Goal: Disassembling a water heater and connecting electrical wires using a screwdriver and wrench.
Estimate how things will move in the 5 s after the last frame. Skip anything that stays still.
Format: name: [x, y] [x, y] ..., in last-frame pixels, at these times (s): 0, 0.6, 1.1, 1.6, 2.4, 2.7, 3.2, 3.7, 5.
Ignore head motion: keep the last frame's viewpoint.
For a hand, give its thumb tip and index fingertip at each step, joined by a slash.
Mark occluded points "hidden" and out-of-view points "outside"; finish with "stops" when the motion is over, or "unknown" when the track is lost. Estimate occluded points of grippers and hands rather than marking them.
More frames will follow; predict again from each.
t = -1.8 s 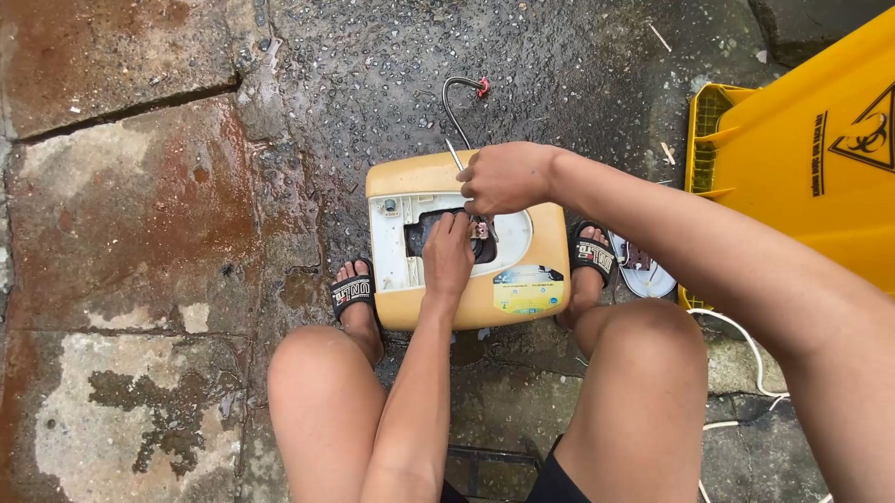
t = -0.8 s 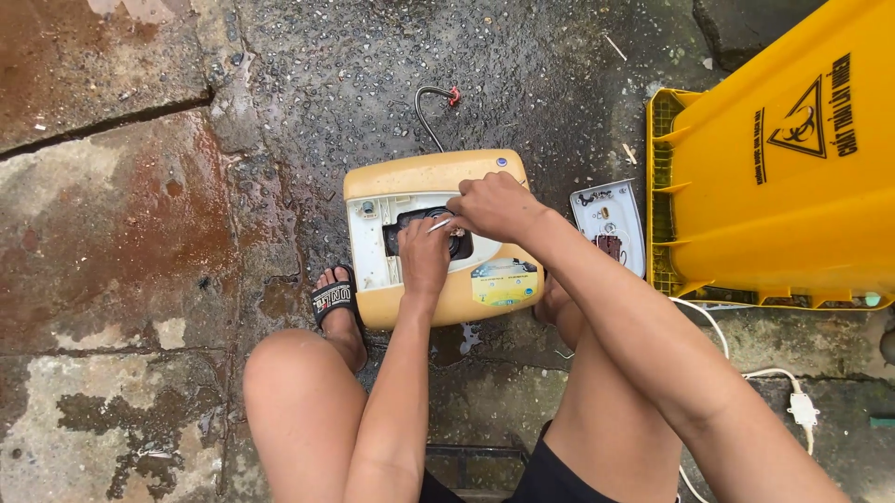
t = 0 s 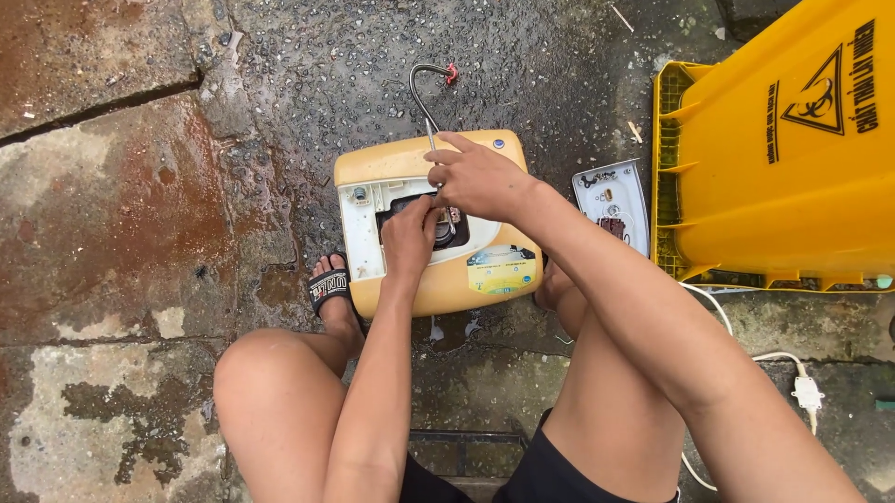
thin metal screwdriver shaft: [441, 177] [443, 177] [454, 190] [448, 178] [432, 170] [433, 171] [446, 173] [461, 190] [440, 174]
right hand: [444, 192]/[439, 205] [450, 216]/[455, 178] [435, 217]/[461, 186] [430, 207]/[447, 184] [448, 210]/[433, 191] [455, 206]/[437, 192] [451, 210]/[450, 175] [440, 212]/[464, 190] [452, 219]/[435, 193]

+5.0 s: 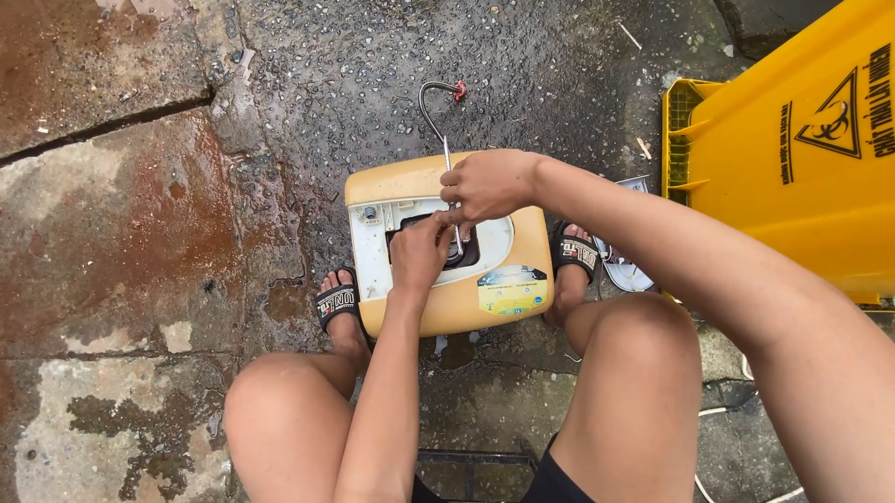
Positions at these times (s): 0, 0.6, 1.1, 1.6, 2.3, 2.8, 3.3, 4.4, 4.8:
thin metal screwdriver shaft: [453, 196] [468, 194] [478, 205] [473, 216] [458, 185] [454, 192] [469, 205] [444, 193] [451, 186]
right hand: [466, 241]/[448, 214] [470, 243]/[471, 203] [457, 219]/[478, 204] [443, 246]/[462, 226] [457, 226]/[454, 202] [461, 234]/[448, 204] [454, 230]/[477, 208] [445, 235]/[435, 204] [457, 232]/[445, 204]

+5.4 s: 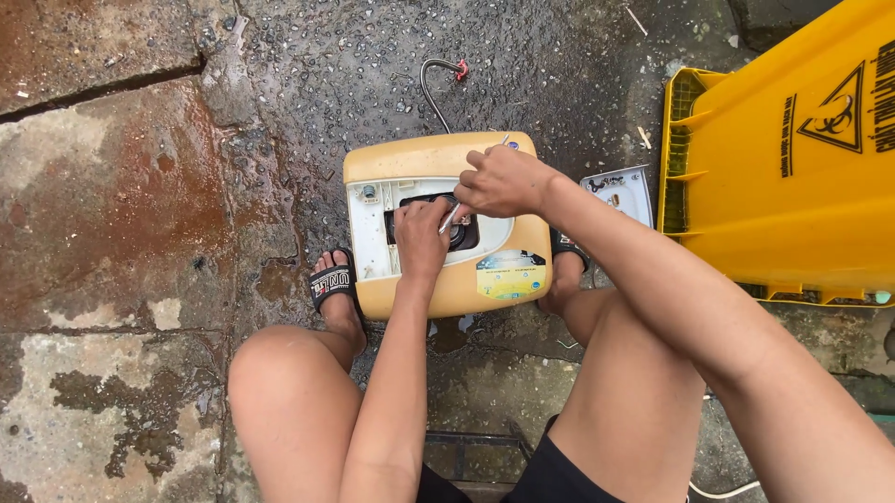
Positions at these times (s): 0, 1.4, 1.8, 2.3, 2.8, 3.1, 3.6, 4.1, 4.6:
thin metal screwdriver shaft: [474, 184] [449, 166] [456, 171] [460, 178] [474, 189] [479, 192] [478, 184] [462, 180] [472, 182]
right hand: [457, 217]/[476, 189] [462, 208]/[445, 181] [467, 218]/[453, 184] [464, 219]/[465, 182] [453, 214]/[478, 191] [456, 202]/[480, 197] [472, 215]/[477, 201] [471, 215]/[464, 200] [470, 193]/[479, 187]

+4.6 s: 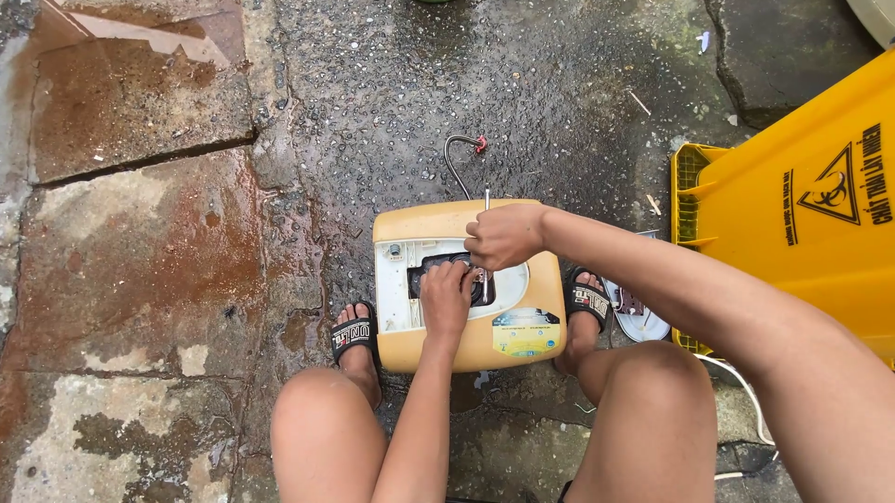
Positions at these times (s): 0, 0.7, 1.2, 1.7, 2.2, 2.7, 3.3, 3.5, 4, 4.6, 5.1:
thin metal screwdriver shaft: [487, 243] [487, 248] [489, 255] [495, 257] [501, 265] [501, 261] [489, 255] [481, 252] [490, 258] [502, 255] [494, 262]
right hand: [485, 253]/[493, 248] [492, 283]/[491, 248] [487, 291]/[487, 257] [482, 287]/[495, 254] [476, 283]/[503, 266] [473, 284]/[502, 266] [481, 267]/[487, 251] [471, 267]/[481, 251] [467, 293]/[487, 264] [463, 242]/[489, 266] [461, 278]/[487, 271]

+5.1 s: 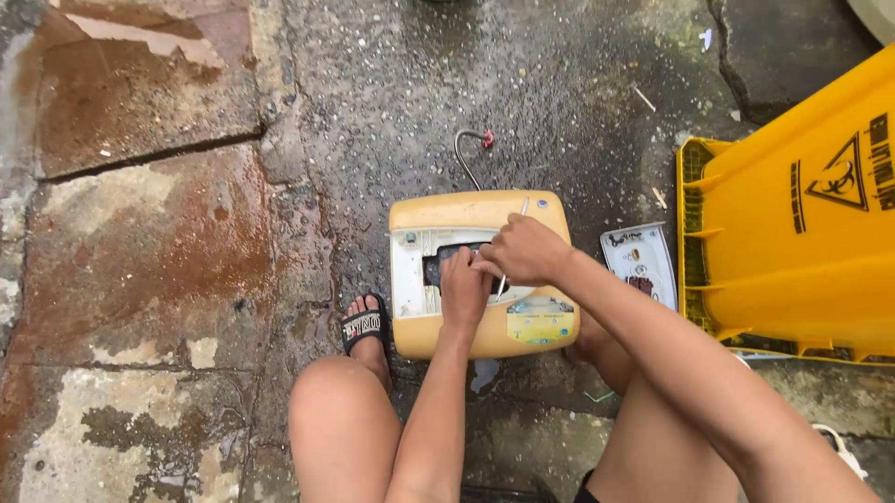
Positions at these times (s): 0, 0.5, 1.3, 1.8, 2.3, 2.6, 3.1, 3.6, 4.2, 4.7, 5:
beige and white water heater: [484, 275] [484, 275] [484, 275] [489, 286] [487, 295] [498, 290] [497, 289] [499, 288] [496, 288] [496, 294] [498, 285]
thin metal screwdriver shaft: [512, 249] [492, 233] [497, 231] [512, 241] [513, 247] [512, 237] [514, 237] [533, 247] [539, 257] [524, 254] [516, 241]
left hand: [488, 261]/[481, 270] [485, 266]/[490, 272] [487, 265]/[486, 265] [493, 272]/[489, 269] [494, 277]/[491, 275] [501, 275]/[500, 273] stops
right hand: [479, 264]/[504, 258] [471, 261]/[493, 248] [467, 239]/[498, 247] [481, 238]/[506, 251] [484, 239]/[506, 254] [483, 240]/[509, 250] [485, 233]/[507, 249] [506, 232]/[523, 254] [518, 244]/[524, 262] [504, 248]/[518, 256] [501, 261]/[520, 261]

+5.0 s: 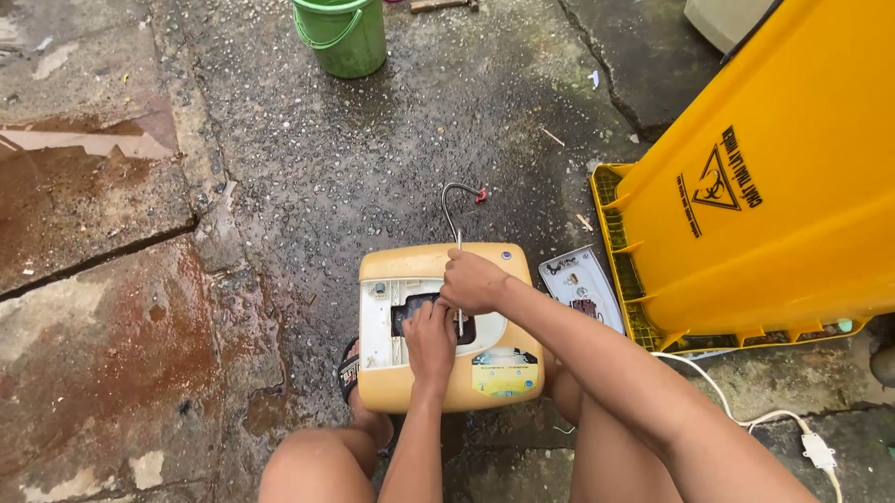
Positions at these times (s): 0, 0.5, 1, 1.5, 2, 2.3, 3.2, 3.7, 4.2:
thin metal screwdriver shaft: [460, 282] [456, 281] [460, 281] [477, 286] [483, 280] [473, 287] [505, 262] [481, 247] [459, 240]
silver ring wrench: hidden hidden hidden hidden hidden hidden [395, 273] [434, 235] [443, 241]
left hand: [454, 316]/[449, 318] [456, 315]/[452, 318] [453, 314]/[452, 313] [454, 317]/[450, 319] [457, 313]/[455, 310] [453, 311]/[451, 307] [399, 272]/[404, 274] [415, 250]/[435, 267] [423, 252]/[434, 279]
right hand: [449, 304]/[467, 300] [440, 296]/[460, 291] [446, 290]/[457, 295] [458, 287]/[468, 290] [464, 286]/[478, 284] [453, 295]/[466, 294] [515, 273]/[498, 266] [489, 262]/[466, 247] [470, 258]/[451, 242]

